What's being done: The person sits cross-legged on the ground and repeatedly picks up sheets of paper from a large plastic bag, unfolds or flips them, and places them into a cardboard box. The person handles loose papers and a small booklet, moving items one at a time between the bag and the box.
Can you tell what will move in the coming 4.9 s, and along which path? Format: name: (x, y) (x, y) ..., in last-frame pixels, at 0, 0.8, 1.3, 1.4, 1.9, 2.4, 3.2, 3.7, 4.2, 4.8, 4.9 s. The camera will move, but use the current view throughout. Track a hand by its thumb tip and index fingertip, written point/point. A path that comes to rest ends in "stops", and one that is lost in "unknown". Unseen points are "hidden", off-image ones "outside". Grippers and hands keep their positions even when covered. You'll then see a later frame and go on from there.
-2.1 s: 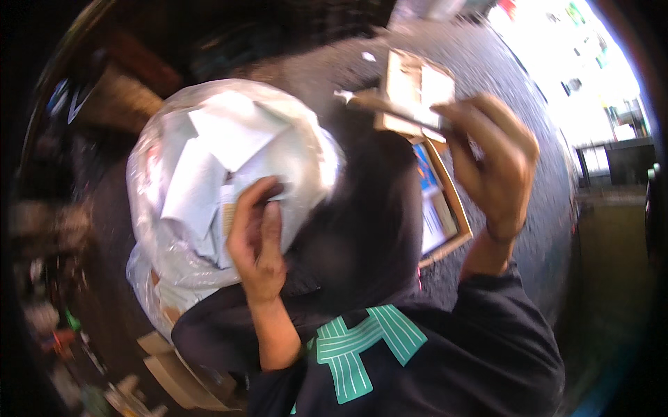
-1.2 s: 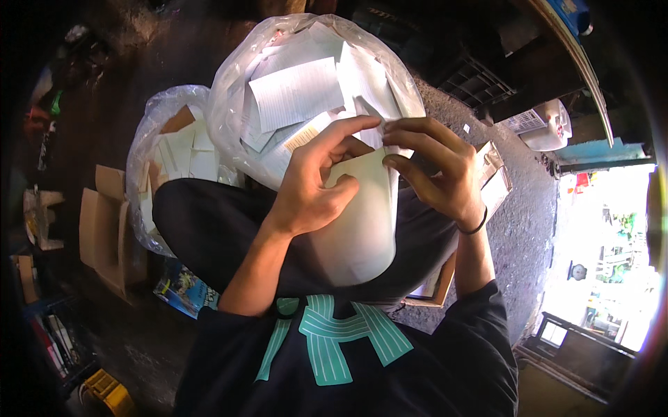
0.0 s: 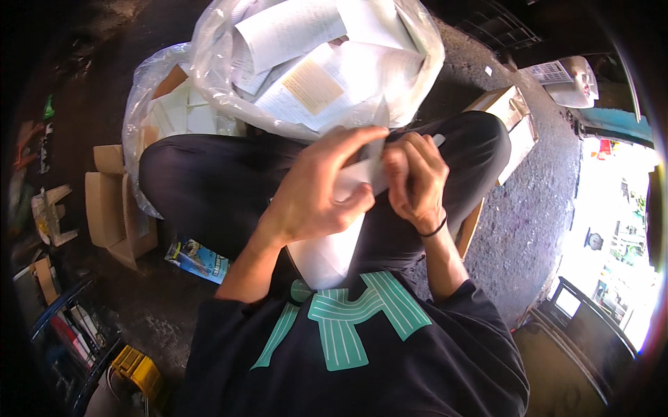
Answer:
lined notebook pages: (360, 188) (477, 55) (469, 50) (485, 59) (488, 57) (401, 41) (374, 66) (374, 68) (315, 24) outside outside
white notebook cover: (329, 238) (392, 115) (399, 104) (342, 110) (99, 150) (180, 106) stops
left hand: (362, 187)/(383, 135) (394, 89)/(370, 60) (385, 91)/(366, 96) (284, 114)/(275, 116) (121, 162)/(110, 165) (201, 83)/(163, 55) (374, 86)/(360, 27) (385, 107)/(380, 52) outside outside outside
right hand: (379, 154)/(389, 152) (404, 9)/(450, 24) outside/(492, 12) (535, 5)/(523, 27) (532, 48)/(528, 63) outside (419, 65)/(366, 41) (421, 64)/(369, 44) (391, 61)/(373, 58) (347, 38)/(399, 16) (336, 18)/outside

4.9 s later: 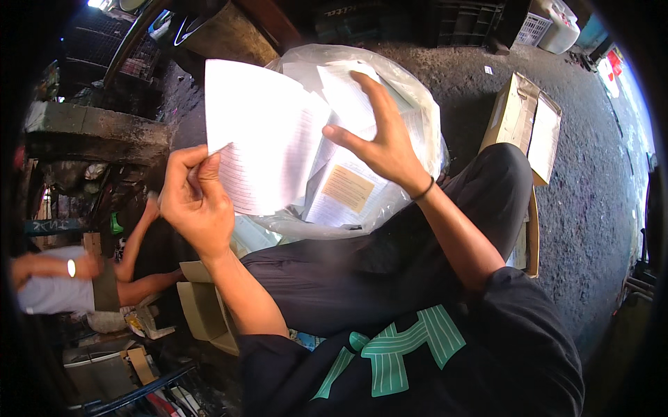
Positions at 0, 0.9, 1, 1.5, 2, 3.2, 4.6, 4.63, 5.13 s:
lined notebook pages: (266, 136) (341, 156) (341, 161) (333, 194) (325, 153) (368, 124) (340, 146) (349, 144) (356, 157)
left hand: (210, 151)/(209, 153) (326, 152)/(307, 120) (333, 155)/(324, 136) (283, 150)/(297, 163) (259, 120)/(260, 118) (333, 136)/(331, 122) (322, 133)/(301, 112) (338, 143)/(310, 108) (338, 133)/(334, 111)
right hand: (328, 137)/(355, 82) (330, 143)/(357, 139) (343, 159)/(371, 151) (373, 186)/(400, 169) (366, 148)/(392, 145) (414, 80)/(415, 96) (383, 122)/(381, 115) (376, 122)/(377, 118) (370, 117)/(370, 118)

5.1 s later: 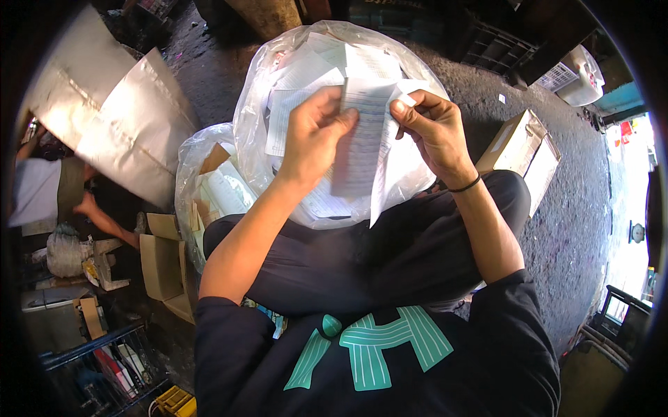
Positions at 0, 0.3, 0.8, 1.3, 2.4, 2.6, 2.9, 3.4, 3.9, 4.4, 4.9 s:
lined notebook pages: (367, 141) (343, 103) (322, 115) (353, 113) (335, 127) (341, 119) (360, 124) (351, 101) (376, 128) (391, 117) (378, 105)
left hand: (356, 113)/(356, 90) (237, 74)/(243, 63) (255, 74)/(265, 60) (279, 90)/(263, 60) (357, 120)/(354, 111) (350, 111)/(347, 108) (337, 102)/(344, 107) (255, 87)/(267, 90) (296, 90)/(301, 100) (297, 88)/(284, 73) (366, 115)/(384, 97)
right hand: (395, 106)/(391, 106) (443, 75)/(441, 78) (372, 106)/(387, 81) (375, 101)/(385, 99) (351, 136)/(358, 108) (354, 129)/(355, 101) (370, 112)/(362, 110) (443, 73)/(427, 71) (420, 72)/(393, 89) (470, 72)/(414, 78) (400, 138)/(380, 108)

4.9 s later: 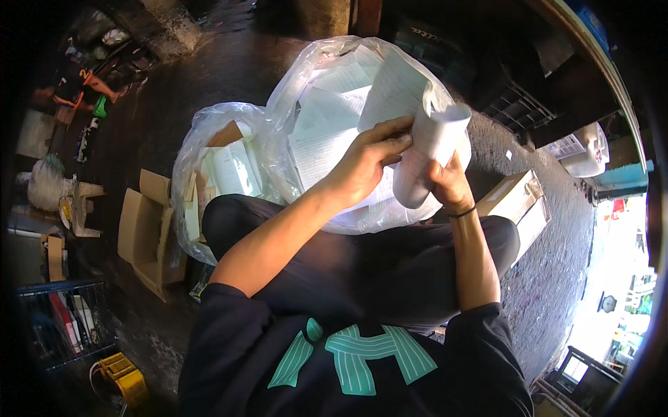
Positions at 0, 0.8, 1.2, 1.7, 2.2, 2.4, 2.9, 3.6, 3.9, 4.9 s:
lined notebook pages: (417, 130) (314, 118) (368, 144) (393, 159) (385, 156) (387, 156) (384, 124) (367, 126) (368, 129) (399, 129)
left hand: (408, 136)/(423, 125) (286, 72)/(289, 61) (334, 93)/(334, 81) (415, 178)/(399, 113) (404, 160)/(393, 107) (400, 150)/(395, 110) (313, 87)/(311, 87) (346, 102)/(354, 99) (346, 109)/(364, 105) (354, 106)/(365, 104)
right hand: (431, 164)/(414, 134) (421, 129)/(422, 129) (431, 126)/(384, 117) (427, 135)/(394, 124) (417, 134)/(394, 120) (411, 136)/(392, 127) (478, 121)/(474, 126) (403, 136)/(398, 131) (406, 135)/(388, 130) (448, 124)/(442, 112)

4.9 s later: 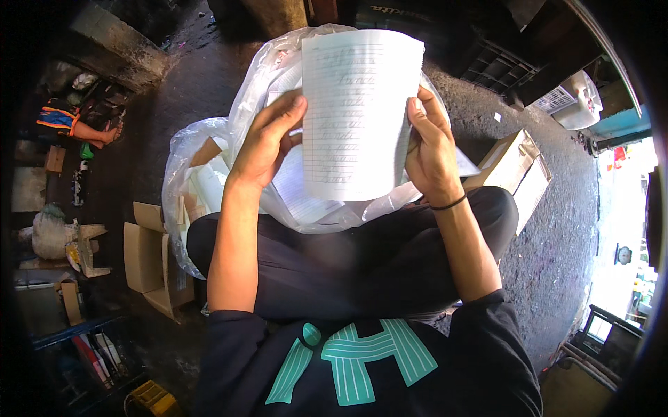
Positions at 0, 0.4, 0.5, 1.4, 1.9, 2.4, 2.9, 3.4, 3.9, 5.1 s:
lined notebook pages: (358, 115) (331, 119) (335, 119) (349, 140) (353, 137) (359, 154) (346, 130) (372, 132) (389, 138) (382, 128)
left hand: (303, 102)/(318, 97) (317, 114)/(305, 126) (328, 122)/(311, 135) (372, 161)/(347, 155) (362, 149)/(351, 146) (323, 127)/(318, 117) (272, 92)/(279, 97) (339, 120)/(333, 103) (361, 153)/(366, 125) (291, 134)/(290, 119)
right hand: (411, 97)/(404, 86) (357, 138)/(363, 120) (352, 142)/(356, 126) (364, 132)/(355, 129) (373, 127)/(359, 126) (377, 118)/(373, 131) (379, 116)/(363, 123) (399, 115)/(369, 113) (412, 103)/(377, 104) (366, 142)/(369, 135)

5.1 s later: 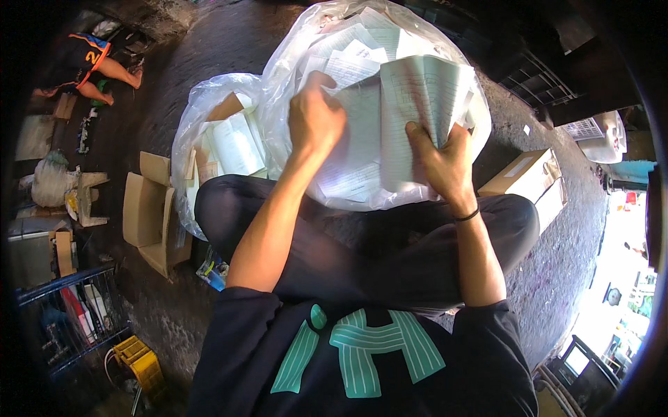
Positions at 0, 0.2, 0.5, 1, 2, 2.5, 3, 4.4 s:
lined notebook pages: (423, 115) (428, 109) (466, 97) (364, 125) stops
single lined sheet: (353, 130) (336, 108) (278, 66) (330, 80) hidden hidden hidden hidden
left hand: (329, 101)/(330, 86) (292, 86)/(294, 79) (243, 76)/(250, 62) (280, 110)/(254, 96) (282, 96)/(274, 84) (286, 88)/(267, 75) (231, 181)/(221, 173) (201, 152)/(202, 146)
right hand: (411, 125)/(413, 118) (444, 108)/(445, 105) (474, 100)/(479, 99) (435, 101)/(459, 89) (300, 114)/(307, 82) (366, 97)/(383, 76) (431, 116)/(446, 82) (469, 256)/(482, 271)

